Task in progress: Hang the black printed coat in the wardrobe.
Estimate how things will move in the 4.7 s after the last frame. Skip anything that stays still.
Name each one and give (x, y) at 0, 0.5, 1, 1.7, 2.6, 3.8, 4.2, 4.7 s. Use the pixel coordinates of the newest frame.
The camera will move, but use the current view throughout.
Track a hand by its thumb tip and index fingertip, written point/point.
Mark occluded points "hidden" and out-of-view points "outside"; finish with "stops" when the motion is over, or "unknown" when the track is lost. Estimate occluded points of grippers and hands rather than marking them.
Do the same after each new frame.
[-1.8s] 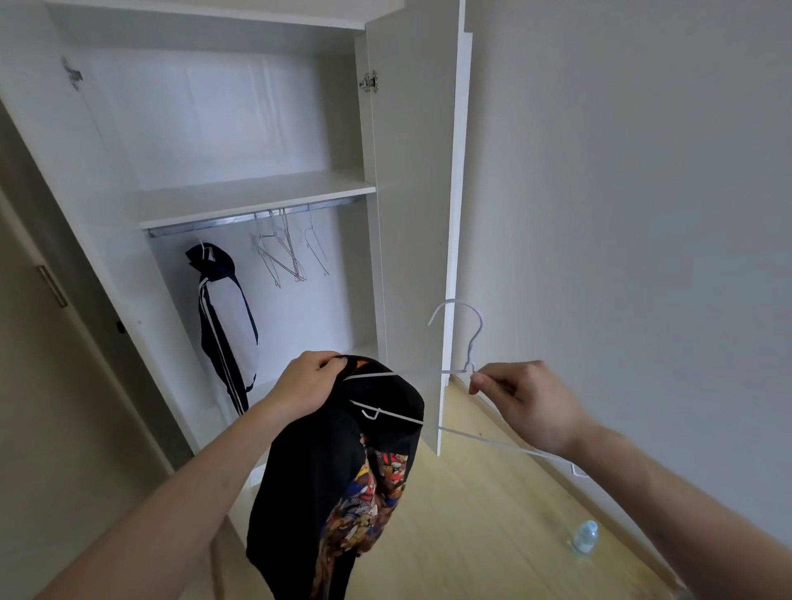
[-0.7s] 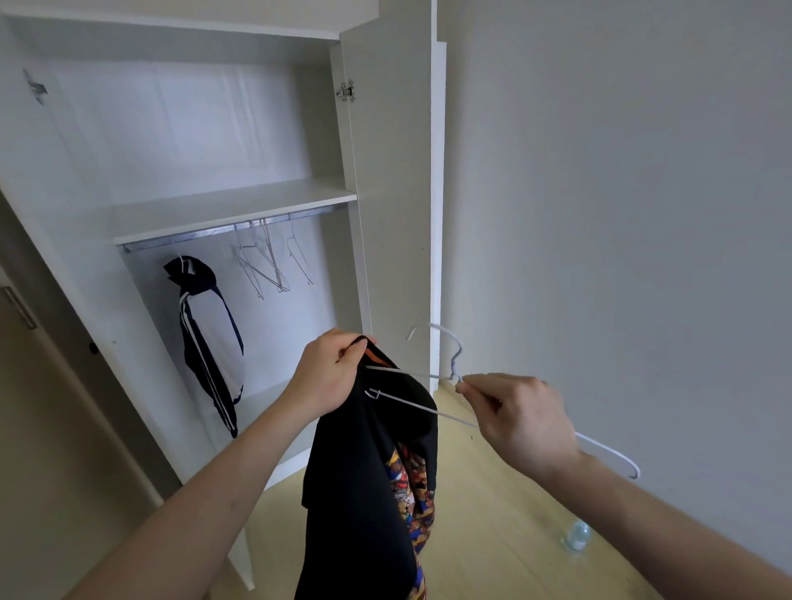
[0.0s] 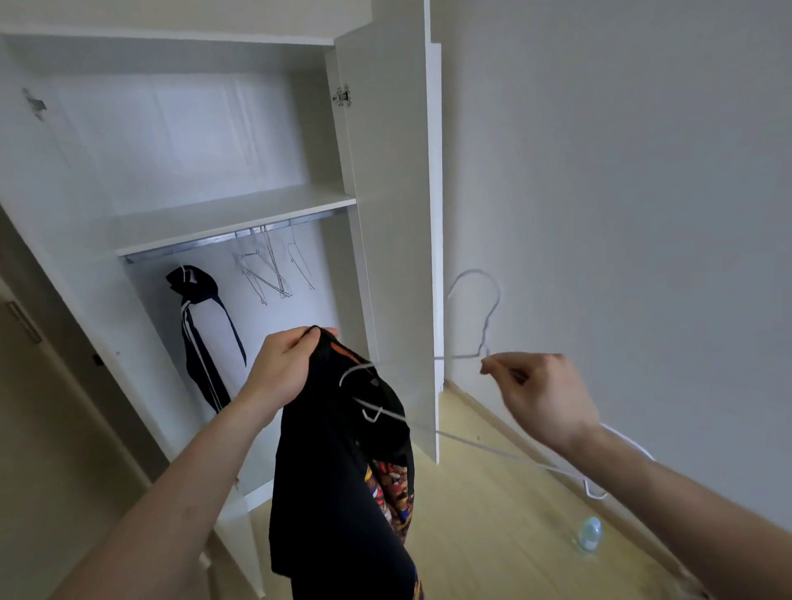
black coat with colorful print: (343, 476) (341, 476) (342, 472) (348, 468) (327, 465) (355, 440) (399, 434) (409, 445)
white wire hanger: (476, 396) (466, 388) (457, 395) (438, 404) (433, 409) (396, 296) (381, 302) (355, 321)
left hand: (313, 327)/(337, 337) (302, 325)/(323, 345) (321, 312)/(315, 345) (363, 314)/(387, 326) (357, 333)/(369, 323) (293, 281)/(291, 301) (289, 308)/(264, 338) (336, 294)/(326, 324)
right hand: (491, 361)/(484, 379) (480, 372)/(477, 392) (468, 379)/(465, 398) (446, 374)/(448, 405) (445, 378)/(466, 416) (495, 406)/(492, 394) (545, 358)/(536, 345) (538, 340)/(516, 318)

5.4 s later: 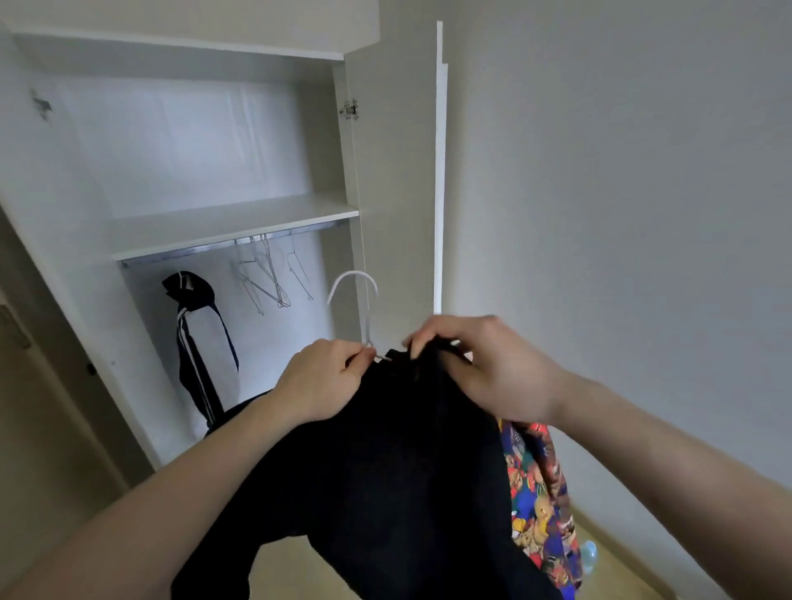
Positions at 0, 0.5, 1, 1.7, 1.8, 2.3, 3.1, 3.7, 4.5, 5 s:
black coat with colorful print: (396, 482) (371, 445) (332, 421) (302, 394) (300, 390) (273, 390) (249, 374) (238, 385) stops
white wire hanger: (371, 369) (323, 331) (320, 307) (278, 282) (271, 284) (242, 274) hidden hidden hidden hidden
left hand: (369, 344)/(350, 376) (323, 310)/(290, 336) (319, 294)/(300, 317) (275, 282)/(279, 286) (260, 279)/(263, 280) (196, 224)/(199, 218) (174, 231)/(171, 231) stops
right hand: (448, 355)/(413, 357) (447, 358)/(442, 339) (376, 322)/(371, 329) (307, 298)/(308, 307) (297, 299)/(296, 308) (255, 294)/(253, 298) (213, 271)/(214, 274) (205, 283)/(204, 287) (248, 286)/(257, 277) (248, 284)/(246, 290)

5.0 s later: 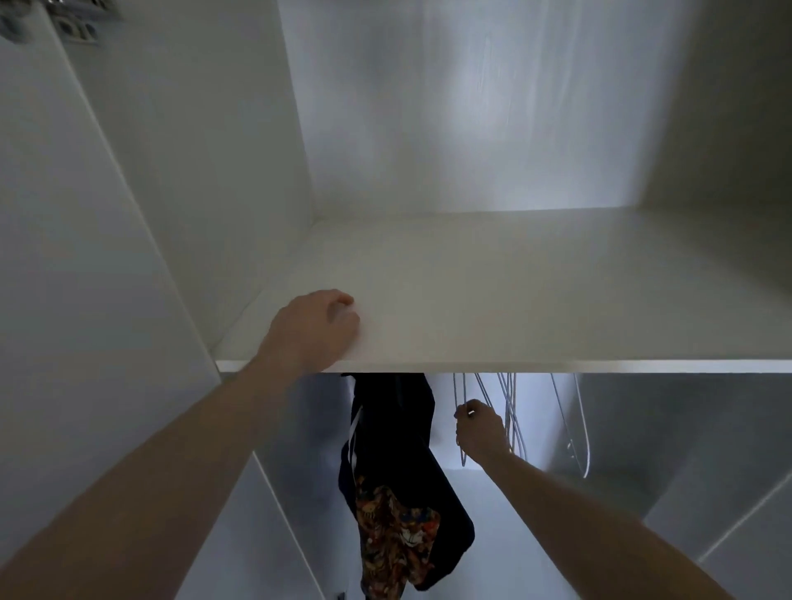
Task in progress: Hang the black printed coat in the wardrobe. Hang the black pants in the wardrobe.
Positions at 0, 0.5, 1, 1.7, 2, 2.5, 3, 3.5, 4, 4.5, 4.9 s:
white wire hanger: (460, 408) (465, 422) (502, 576) hidden hidden hidden hidden hidden hidden hidden hidden
left hand: (350, 312)/(349, 300) (353, 311)/(355, 308) (343, 344)/(360, 334) outside unknown
right hand: (464, 410)/(457, 418) (480, 462)/(473, 474) outside unknown

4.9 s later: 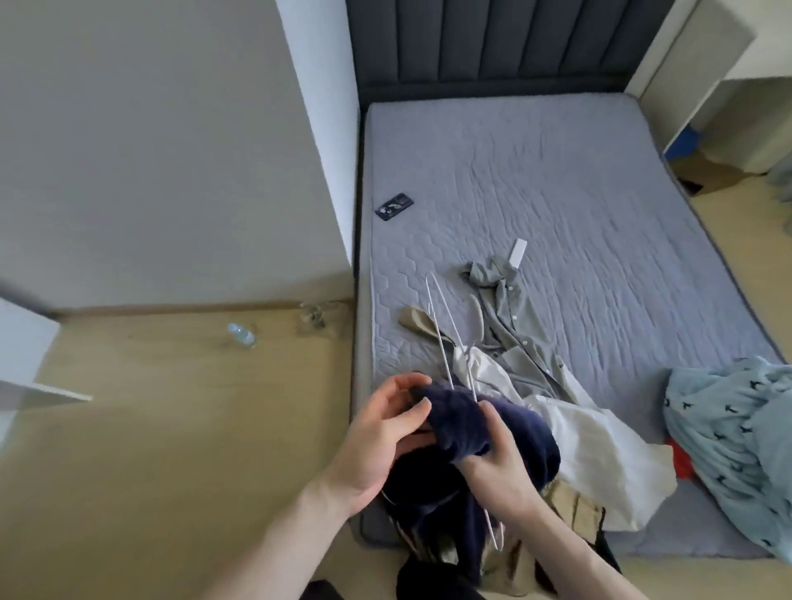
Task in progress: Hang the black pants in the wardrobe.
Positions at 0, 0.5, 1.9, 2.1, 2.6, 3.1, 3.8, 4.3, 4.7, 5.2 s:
white wire hanger: (460, 377) (185, 315) outside (2, 465) outside outside outside outside outside outside
dark navy velvet garment: (470, 458) (288, 433) (9, 543) outside outside outside outside outside outside outside
left hand: (428, 402)/(432, 388) (184, 551)/(203, 480) outside outside outside outside outside outside outside outside
right hand: (440, 444)/(452, 414) (197, 434)/(209, 417) outside outside outside outside outside outside outside outside

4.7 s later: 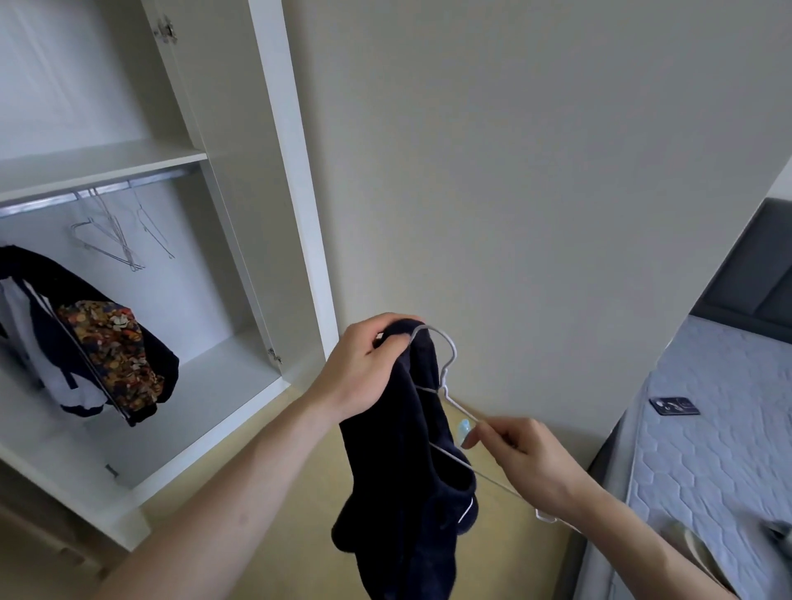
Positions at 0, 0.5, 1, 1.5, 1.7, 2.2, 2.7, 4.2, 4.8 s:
white wire hanger: (443, 421) (465, 422) (452, 333) (437, 302) (420, 304) (382, 369) (356, 312) (179, 233) (125, 220)
dark navy velvet garment: (402, 476) (416, 463) (377, 419) (364, 422) (369, 426) (396, 445) (350, 365) (154, 122) (63, 171)
left hand: (401, 332)/(424, 322) (423, 363)/(419, 362) (390, 303)/(369, 325) (374, 284)/(369, 304) (359, 283)/(353, 304) (336, 357)/(305, 374) (318, 322)/(311, 346) (153, 239)/(160, 229) outside/(4, 179)
right hand: (480, 423)/(470, 449) (505, 435)/(509, 473) (505, 429)/(498, 423) (461, 411)/(458, 375) (466, 452)/(462, 447) (539, 364)/(531, 359) (411, 430)/(386, 390) (244, 254)/(245, 256) (167, 242)/(164, 247)

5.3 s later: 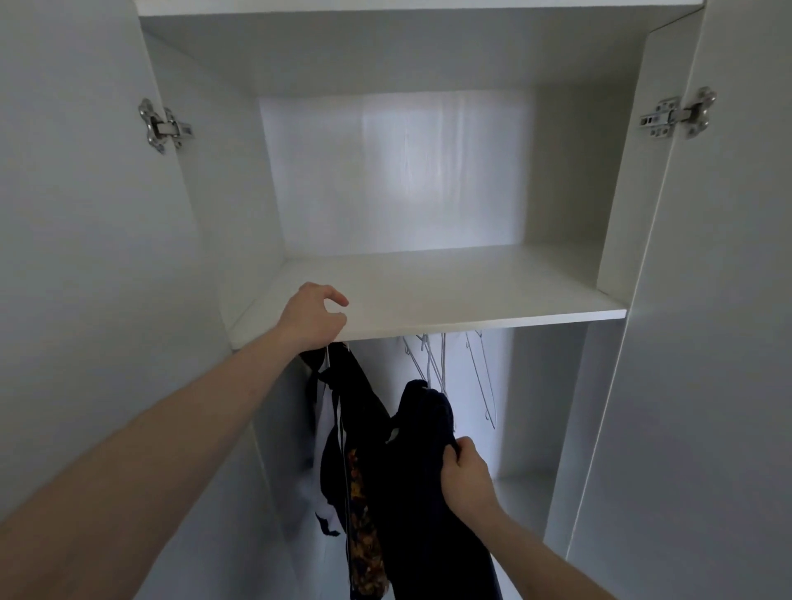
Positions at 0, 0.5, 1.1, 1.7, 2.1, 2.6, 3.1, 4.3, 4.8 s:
dark navy velvet garment: (427, 501) (450, 361) (436, 338) (413, 357) (414, 346) stops
thin white wire hanger: (481, 377) (481, 377) (481, 377) (481, 377) (481, 377) (481, 377) (481, 377) (465, 377) (496, 376)
left hand: (339, 318)/(348, 305) (351, 312)/(343, 304) (356, 309)/(343, 299) stops
right hand: (451, 444)/(445, 454) (429, 394)/(426, 399) (401, 376)/(398, 382) (371, 380)/(374, 385) (394, 391)/(395, 382) (438, 413)/(440, 410) (442, 390)/(451, 385) (459, 386)/(454, 386) (512, 389)/(500, 386)

